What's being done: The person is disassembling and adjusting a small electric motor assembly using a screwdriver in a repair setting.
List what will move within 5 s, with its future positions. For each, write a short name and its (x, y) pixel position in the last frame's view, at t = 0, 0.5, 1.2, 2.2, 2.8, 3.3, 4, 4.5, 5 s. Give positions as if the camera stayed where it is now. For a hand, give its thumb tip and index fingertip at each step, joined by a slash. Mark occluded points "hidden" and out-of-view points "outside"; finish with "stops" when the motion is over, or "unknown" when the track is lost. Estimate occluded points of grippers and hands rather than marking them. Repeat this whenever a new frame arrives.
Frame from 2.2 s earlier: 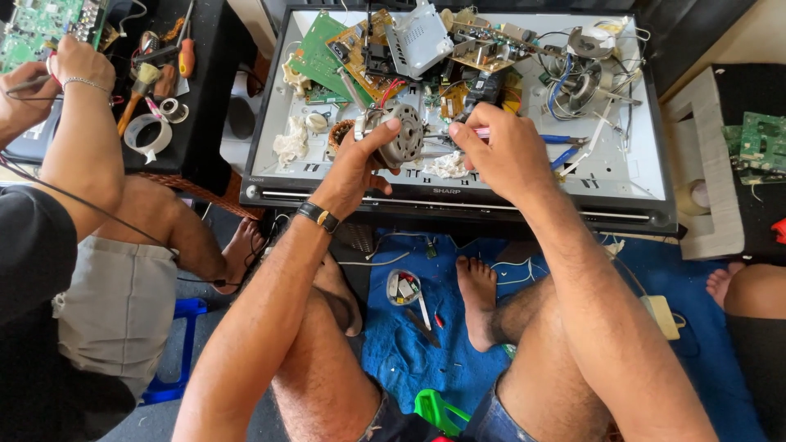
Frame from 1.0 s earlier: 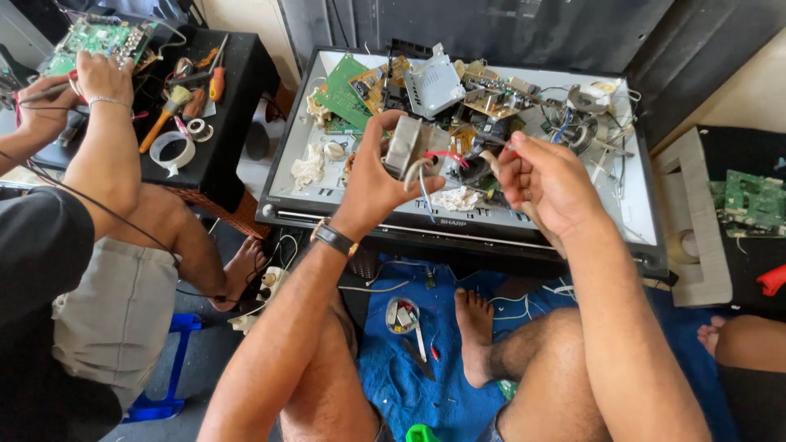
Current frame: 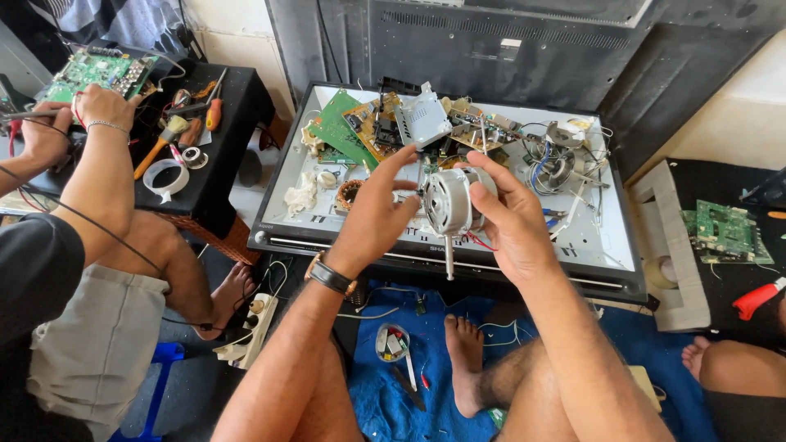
silver electric motor: (457, 201) (439, 194) (402, 194) stops
red-handled screwdriver: (484, 145) (472, 158) (458, 204) (455, 204) (465, 204) (469, 209) (462, 215) (461, 216) (467, 214)
left hand: (416, 200)/(412, 144) (414, 167)/(433, 163) (378, 156)/(386, 165) (390, 162)/(397, 175) (398, 169)/(403, 177) (410, 174)/(408, 179) (404, 174)/(398, 166) stops
right hand: (473, 187)/(472, 156) (416, 206)/(452, 154) (458, 209)/(452, 202) (459, 210)/(450, 196) (476, 198)/(471, 211) (481, 197)/(475, 221) (476, 200)/(464, 236) (471, 203)/(465, 224) (455, 211)/(461, 211)

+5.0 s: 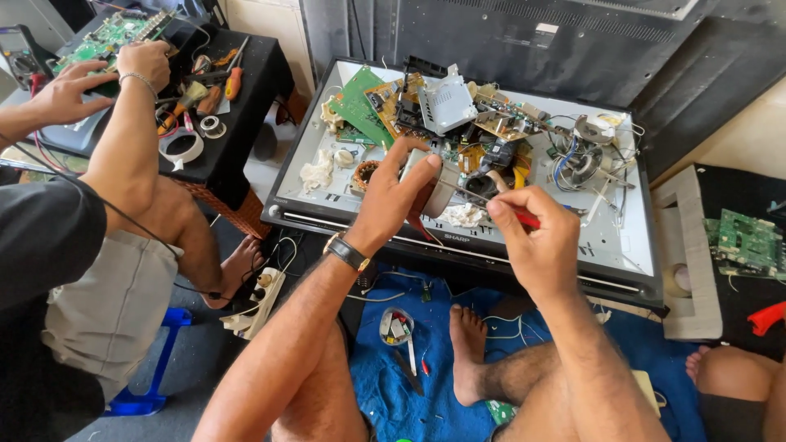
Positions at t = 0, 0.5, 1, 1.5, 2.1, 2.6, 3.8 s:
silver electric motor: (431, 184) (432, 183) (427, 179) (427, 184) (426, 185) (424, 180) (413, 181)
red-handled screwdriver: (497, 205) (498, 206) (489, 201) (505, 198) (505, 206) (494, 200) (559, 165)
left hand: (436, 158)/(429, 150) (432, 156)/(430, 145) (419, 146)/(422, 146) (426, 156)/(426, 157) (430, 160)/(423, 153) (395, 142)/(417, 144) (407, 149)/(406, 166)
right hand: (485, 201)/(491, 202) (494, 212)/(508, 194) (500, 196)/(490, 217) (507, 198)/(508, 194) (501, 196)/(498, 208) (503, 190)/(488, 212) (577, 175)/(568, 161)

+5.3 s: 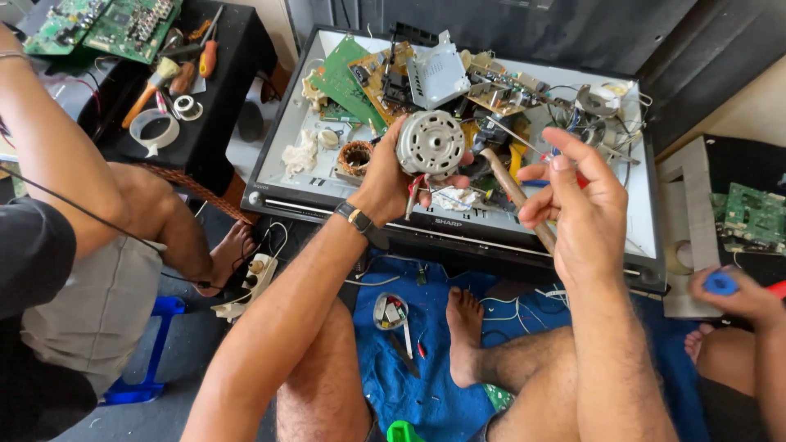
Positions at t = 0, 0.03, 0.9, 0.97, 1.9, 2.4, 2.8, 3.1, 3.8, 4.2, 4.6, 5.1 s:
silver electric motor: (431, 145) (430, 143) (385, 156) (386, 161) (400, 171) stops
red-handled screwdriver: (543, 155) (544, 153) (423, 107) (421, 103) (413, 123) (410, 130) (401, 141) (453, 146) (439, 171) (452, 170) (476, 177) (505, 151)
cut clear plastic bottle of small parts: (389, 312) (389, 312) (389, 312) (389, 312) (389, 312) (389, 312) (389, 312) (389, 312) (400, 312) (398, 310) (420, 318) (465, 194)
left hand: (403, 115)/(453, 125) (403, 113)/(452, 126) (356, 129)/(380, 139) (356, 129)/(379, 142) (236, 163)/(275, 129) (317, 224)/(329, 223) (324, 250)/(333, 262) (295, 264)/(309, 279) (401, 318)/(389, 298) (394, 307)/(383, 301) (411, 311)/(412, 308) (433, 173)/(437, 185)
right hand: (558, 161)/(548, 134) (556, 161)/(546, 135) (385, 195)/(435, 114) (377, 203)/(423, 113) (386, 185)/(411, 145) (398, 175)/(410, 133) (390, 194)/(394, 141) (433, 192)/(448, 142) (429, 221)/(435, 168) (441, 213)/(441, 166) (461, 210)/(464, 161) (503, 144)/(487, 125)

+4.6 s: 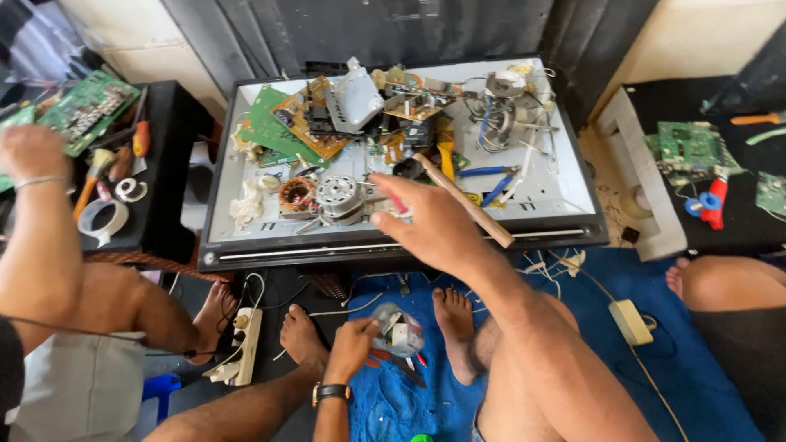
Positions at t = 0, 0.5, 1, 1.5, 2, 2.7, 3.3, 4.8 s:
red-handled screwdriver: (386, 189) (397, 160) (412, 124) (393, 132) (410, 210) (347, 229) (347, 217) (317, 234)
cut clear plastic bottle of small parts: (397, 331) (367, 208) (403, 225) (376, 211) (308, 191) (309, 197) stops
left hand: (387, 327)/(390, 324) (328, 198)/(345, 206) (359, 190)/(357, 170) (335, 173)/(372, 171) (263, 174)/(291, 154) (262, 179)/(286, 163) (261, 188)/(296, 169) (257, 193)/(281, 175)
right hand: (378, 222)/(373, 177) (389, 155)/(386, 139) (428, 145)/(417, 111) (381, 158)/(387, 115) (411, 219)/(421, 201) (341, 228)/(337, 221) (340, 223)/(337, 205) (319, 245)/(316, 230)

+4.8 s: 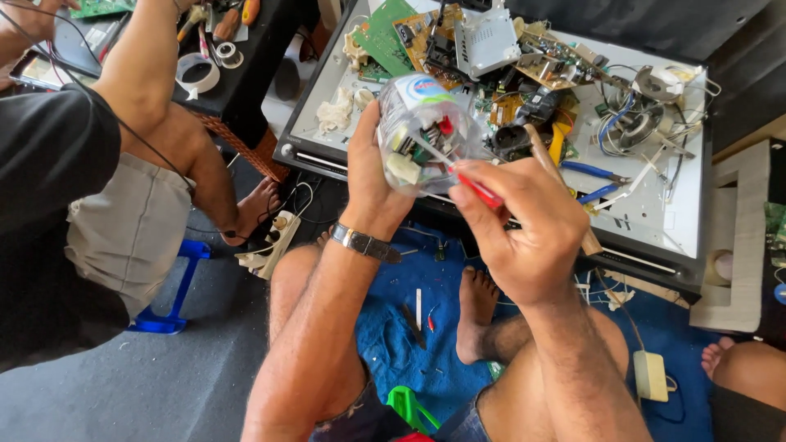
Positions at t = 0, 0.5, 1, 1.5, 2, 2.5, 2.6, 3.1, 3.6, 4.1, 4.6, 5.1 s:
red-handled screwdriver: (459, 174) (515, 141) (523, 194) (558, 132) (587, 125) (592, 136) (605, 135) (610, 129) (616, 144) (633, 143) (618, 139) (614, 139)
cut clear plastic bottle of small parts: (425, 134) (448, 115) (438, 113) (487, 94) (494, 93) (492, 128) (504, 124) (515, 120) (526, 143) stops
left hand: (374, 105)/(404, 95) (384, 93)/(426, 95) (369, 90)/(419, 95) (395, 107)/(440, 109) (401, 99)/(445, 107) (393, 95)/(465, 119) (405, 105)/(470, 112) (421, 114)/(473, 112) (432, 123)/(473, 126) (419, 114)/(485, 122) (423, 117)/(486, 130) (417, 114)/(481, 127)
right hand: (454, 187)/(462, 170) (516, 151)/(525, 136) (533, 205)/(543, 191) (565, 141)/(569, 130) (622, 128)/(613, 124) (589, 126)/(585, 127) (609, 118)/(600, 118) (640, 117)/(623, 122) (642, 125)/(631, 132) (609, 136)/(611, 130) (651, 124)/(637, 132) (637, 138)/(632, 140)

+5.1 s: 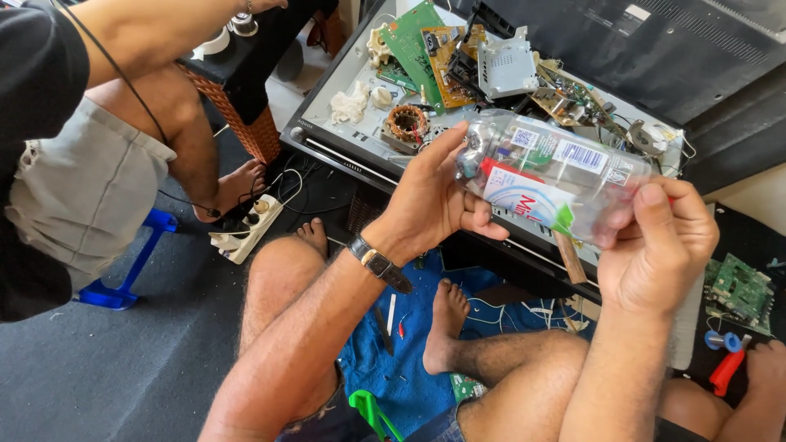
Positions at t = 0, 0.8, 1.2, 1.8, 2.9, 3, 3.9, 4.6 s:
red-handled screwdriver: (629, 187) (644, 185) (630, 184) (665, 194) hidden hidden hidden hidden
cut clear plastic bottle of small parts: (553, 176) (555, 174) (554, 177) (562, 184) (570, 187) (571, 185) (572, 186) (558, 189)
left hand: (455, 129)/(507, 153) (466, 128)/(515, 159) (469, 126)/(515, 159) (475, 129)/(518, 159) (479, 133)/(533, 181) (476, 132)/(533, 192) (471, 144)/(534, 203) (477, 147)/(520, 184)
right hand: (651, 190)/(645, 191) (643, 177)/(638, 171) (650, 182)/(644, 178) (668, 188)/(664, 182) (631, 197)/(642, 173) (642, 188)/(641, 178) (660, 176)/(646, 188) (649, 177)/(643, 182)

